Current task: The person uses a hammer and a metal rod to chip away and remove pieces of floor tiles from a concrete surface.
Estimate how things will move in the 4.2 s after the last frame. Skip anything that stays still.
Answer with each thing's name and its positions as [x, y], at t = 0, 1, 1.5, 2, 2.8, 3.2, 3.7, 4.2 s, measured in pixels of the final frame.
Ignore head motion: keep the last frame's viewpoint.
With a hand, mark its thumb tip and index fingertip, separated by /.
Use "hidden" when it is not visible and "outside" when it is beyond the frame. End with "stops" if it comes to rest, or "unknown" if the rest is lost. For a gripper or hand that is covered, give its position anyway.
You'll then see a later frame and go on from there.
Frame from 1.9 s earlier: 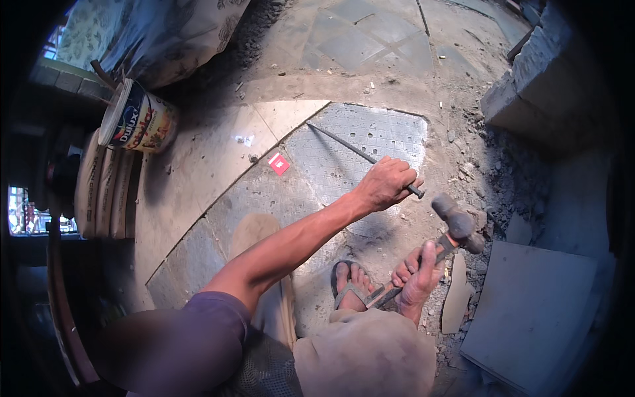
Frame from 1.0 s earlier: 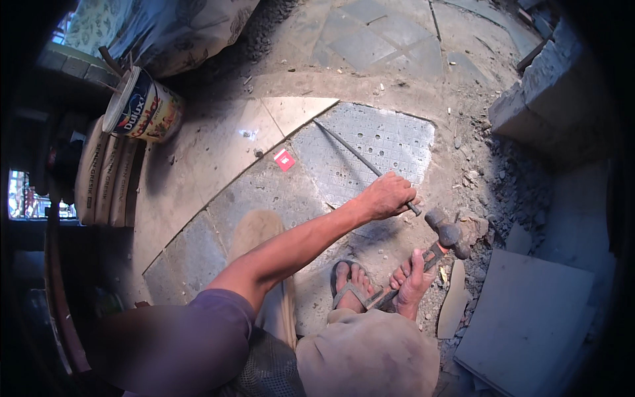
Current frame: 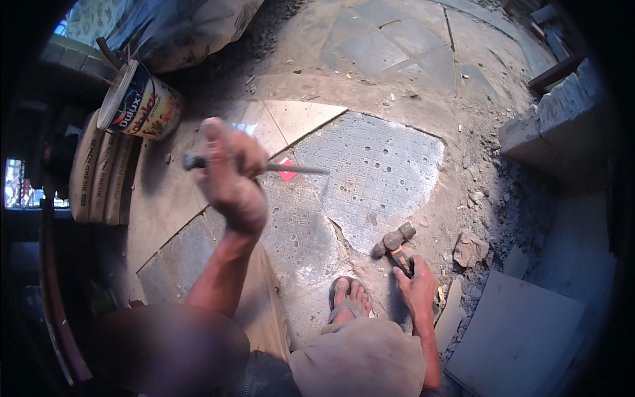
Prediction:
hammer with orange and black handle: [402, 261] [407, 265] [407, 265] [407, 265] [415, 266] [440, 275] [445, 275] [426, 268]
long metal chisel rod: [260, 167] [215, 235] [240, 229] [246, 233] [351, 191] [357, 182] stops
triangular beige tile piece: [300, 118] [310, 116] [512, 259] [487, 314] [483, 325] stops
left hand: [202, 128]/[229, 165] [161, 219]/[186, 240] [175, 192]/[193, 217] [193, 191]/[209, 221] [417, 226]/[396, 221] [423, 213]/[409, 209] [422, 211]/[408, 207] [416, 211]/[404, 208]
right hand: [401, 273]/[413, 265] [322, 101]/[324, 94] [530, 265]/[536, 261] [507, 317]/[519, 313] [412, 274]/[410, 273] [440, 277]/[426, 280] [455, 275]/[438, 275] [440, 266]/[422, 272]

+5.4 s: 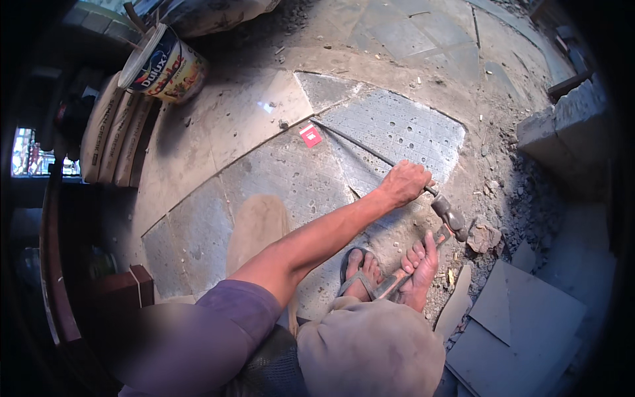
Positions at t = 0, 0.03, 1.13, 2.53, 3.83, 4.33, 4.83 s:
hammer with orange and black handle: [435, 241] [439, 244] [469, 265] [463, 253] [422, 236] [421, 237] [432, 241]
left hand: [432, 185]/[422, 182] [432, 185]/[421, 181] [429, 182]/[420, 180] [414, 183]/[415, 178] [408, 180]/[410, 179] [405, 181]/[407, 181] [403, 185]/[405, 182]
right hand: [443, 235]/[434, 250] [446, 236]/[438, 252] [468, 246]/[461, 261] [458, 244]/[456, 253] [418, 227]/[418, 234] [419, 231]/[417, 236] [426, 233]/[427, 236]

